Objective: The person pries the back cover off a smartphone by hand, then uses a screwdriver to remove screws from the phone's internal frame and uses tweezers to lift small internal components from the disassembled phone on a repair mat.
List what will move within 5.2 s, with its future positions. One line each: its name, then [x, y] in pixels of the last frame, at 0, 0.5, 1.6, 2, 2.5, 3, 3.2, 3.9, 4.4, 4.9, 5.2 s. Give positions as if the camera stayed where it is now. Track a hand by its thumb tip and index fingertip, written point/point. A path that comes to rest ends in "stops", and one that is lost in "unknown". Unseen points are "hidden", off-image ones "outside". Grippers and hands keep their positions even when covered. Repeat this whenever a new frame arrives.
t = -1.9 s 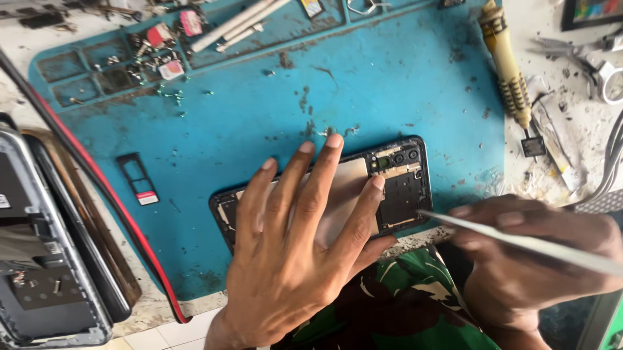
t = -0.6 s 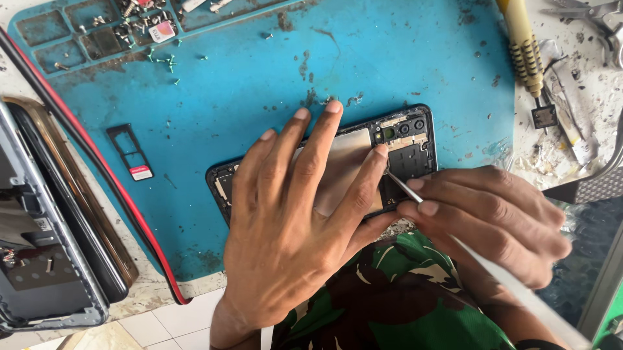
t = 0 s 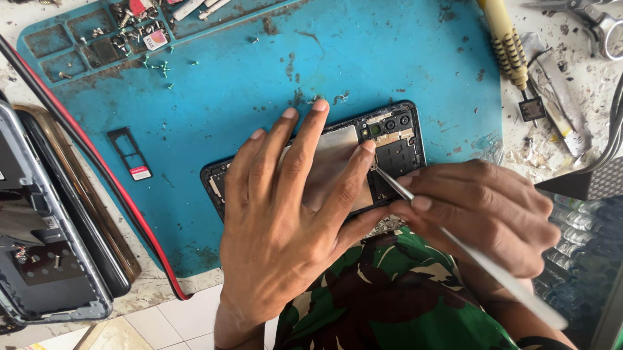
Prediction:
long metal tweezers: [469, 249] [511, 195] [443, 239] [448, 239] [454, 240] [464, 229] [469, 226] [478, 220] [483, 249] [533, 195] [520, 185]
left hand: [390, 215]/[371, 144] [388, 214]/[372, 141] [388, 222]/[371, 148] [395, 229]/[370, 156] [383, 213]/[366, 147] [390, 212]/[363, 141] [391, 219]/[365, 142] [388, 214]/[368, 143] [378, 218]/[371, 219] [390, 224]/[361, 147] [392, 211]/[356, 135]
right hand: [389, 193]/[419, 193] [404, 173]/[435, 163] [378, 202]/[404, 202] [383, 204]/[406, 202] [384, 207]/[413, 203] [386, 186]/[420, 192] [391, 191]/[422, 195] [394, 192]/[422, 184] [413, 257]/[428, 234] [438, 191]/[464, 180] [414, 174]/[435, 162]

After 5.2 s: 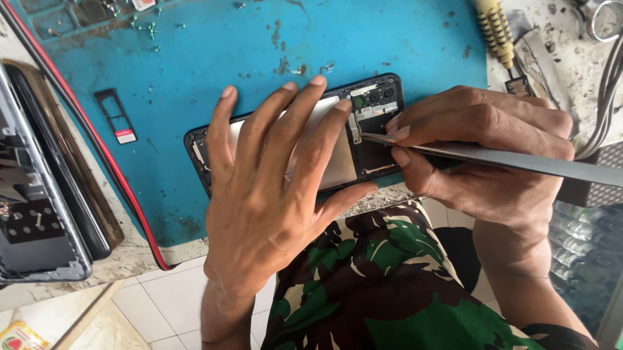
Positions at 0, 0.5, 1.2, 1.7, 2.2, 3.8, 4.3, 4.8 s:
long metal tweezers: [496, 157] [444, 189] [424, 200] [427, 202] [456, 225] [484, 164] [485, 88] [466, 74]
left hand: [375, 191]/[337, 106] [378, 192]/[341, 107] [373, 199]/[348, 113] [371, 203]/[362, 120] [340, 165]/[351, 147] unknown
right hand: [394, 149]/[414, 135] [381, 158]/[401, 158] [369, 190]/[381, 174] [382, 186]/[387, 169] [384, 201]/[398, 194] [424, 129]/[441, 113] [446, 122]/[479, 141] [410, 172]/[448, 134]

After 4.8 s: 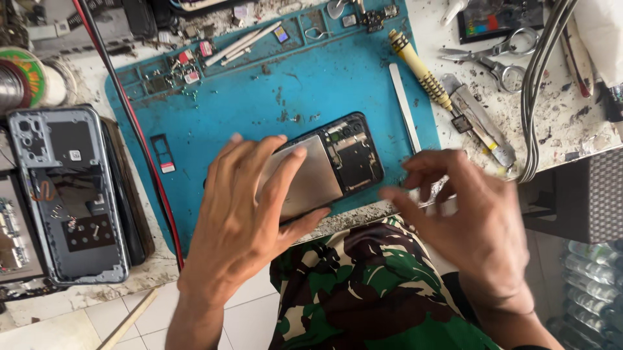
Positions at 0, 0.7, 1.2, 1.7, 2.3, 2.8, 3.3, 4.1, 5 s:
opened smartphone with silver battery: [297, 177] [339, 202] [347, 202] [360, 223] [321, 200] [302, 151] [303, 153] [297, 156] [297, 156]
cream-handled screwdriver: [422, 72] [422, 72] [422, 72] [422, 72] [422, 72] [436, 73] [490, 146] [499, 118] [474, 170]
left hand: [323, 214]/[295, 148] [346, 237]/[331, 193] [359, 249]/[334, 209] [354, 274]/[364, 250] [327, 249]/[272, 140] [310, 204]/[288, 107] [309, 203]/[306, 121] [376, 239]/[349, 172] [357, 223]/[329, 165]
right hand: [387, 196]/[414, 165] [366, 185]/[428, 119] [349, 190]/[360, 179] [363, 234]/[403, 204] [339, 236]/[337, 172] [452, 101]/[457, 80] [453, 164]/[472, 139] [442, 140]/[566, 89] [426, 174]/[442, 148]

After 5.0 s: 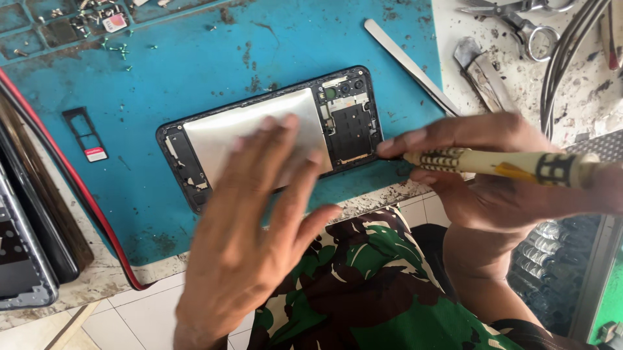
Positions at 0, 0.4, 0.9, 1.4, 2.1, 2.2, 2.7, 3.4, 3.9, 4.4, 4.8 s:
cream-handled screwdriver: [492, 163] [465, 157] [448, 153] [390, 220] [415, 192] [420, 194] [413, 189] [416, 191] [438, 143] [509, 107] [504, 107]
left hand: [343, 212]/[312, 148] [338, 184]/[308, 113] [338, 185]/[306, 113] [339, 186]/[306, 112] [338, 189]/[342, 142] [340, 186]/[344, 137] [340, 185]/[339, 140] [337, 183]/[337, 138] [338, 184]/[321, 146] [340, 180]/[350, 162] [332, 196]/[345, 173]
right hand: [424, 157]/[448, 129] [415, 178]/[438, 134] [409, 182]/[383, 147] [440, 290]/[399, 242] [434, 250]/[410, 217] [435, 247]/[411, 213] [432, 239]/[421, 212] [445, 262]/[469, 233] [416, 160]/[487, 88] [465, 111]/[482, 90] [460, 113]/[467, 95]

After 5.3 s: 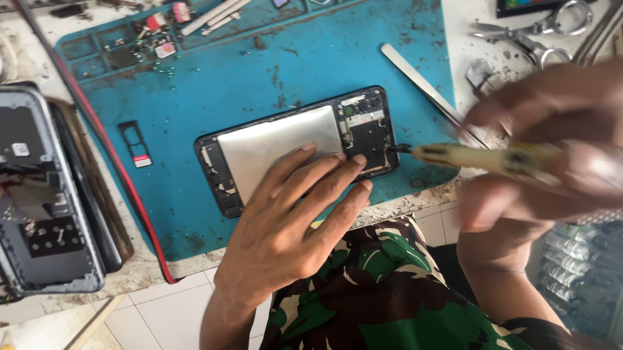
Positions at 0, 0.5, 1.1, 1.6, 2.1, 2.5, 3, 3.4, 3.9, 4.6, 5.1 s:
cream-handled screwdriver: [477, 158] [483, 162] [477, 162] [475, 166] [474, 161] [490, 151] [521, 123] [525, 83] [495, 86] [465, 121] [454, 125]
left hand: [347, 206]/[360, 184] [346, 210]/[358, 188] [261, 70]/[255, 51] [254, 71]/[245, 41] [341, 171]/[350, 160] [369, 201]/[371, 179] [386, 167]/[379, 138] [365, 188]/[373, 166] [359, 211]/[374, 188] [226, 75]/[218, 54] [247, 55]/[237, 28]
right hand: [464, 207]/[497, 157] [492, 187]/[521, 169] [502, 206]/[523, 178] [485, 201]/[514, 185] [490, 186]/[520, 161] [512, 166]/[581, 136] [490, 149]/[505, 103] [490, 88]/[500, 70] [453, 98]/[469, 87] [466, 121]/[526, 70] [470, 116]/[481, 108]

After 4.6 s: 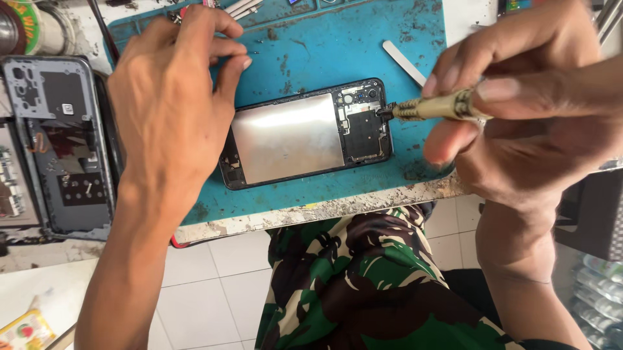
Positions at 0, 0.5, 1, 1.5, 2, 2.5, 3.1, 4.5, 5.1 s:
opened smartphone with silver battery: [300, 134] [300, 134] [300, 134] [300, 134] [274, 155] [268, 154] stops
cream-handled screwdriver: [440, 107] [430, 110] [426, 108] [441, 83] [407, 138] [396, 107] [473, 77] [394, 79] [390, 56]
left hand: [236, 61]/[226, 39] [255, 44]/[244, 17] [319, 146]/[317, 119] [359, 179]/[325, 103] [335, 197]/[302, 139] [356, 200]/[349, 156] [344, 154]/[331, 141] [250, 57]/[245, 54] [245, 51]/[240, 32]
right hand: [444, 109]/[492, 57] [449, 105]/[451, 93] [440, 107]/[447, 83] [453, 105]/[499, 60] [432, 144]/[439, 124] [393, 142]/[429, 63] [423, 81]/[500, 19] [424, 60]/[434, 57] [427, 26]/[427, 14]

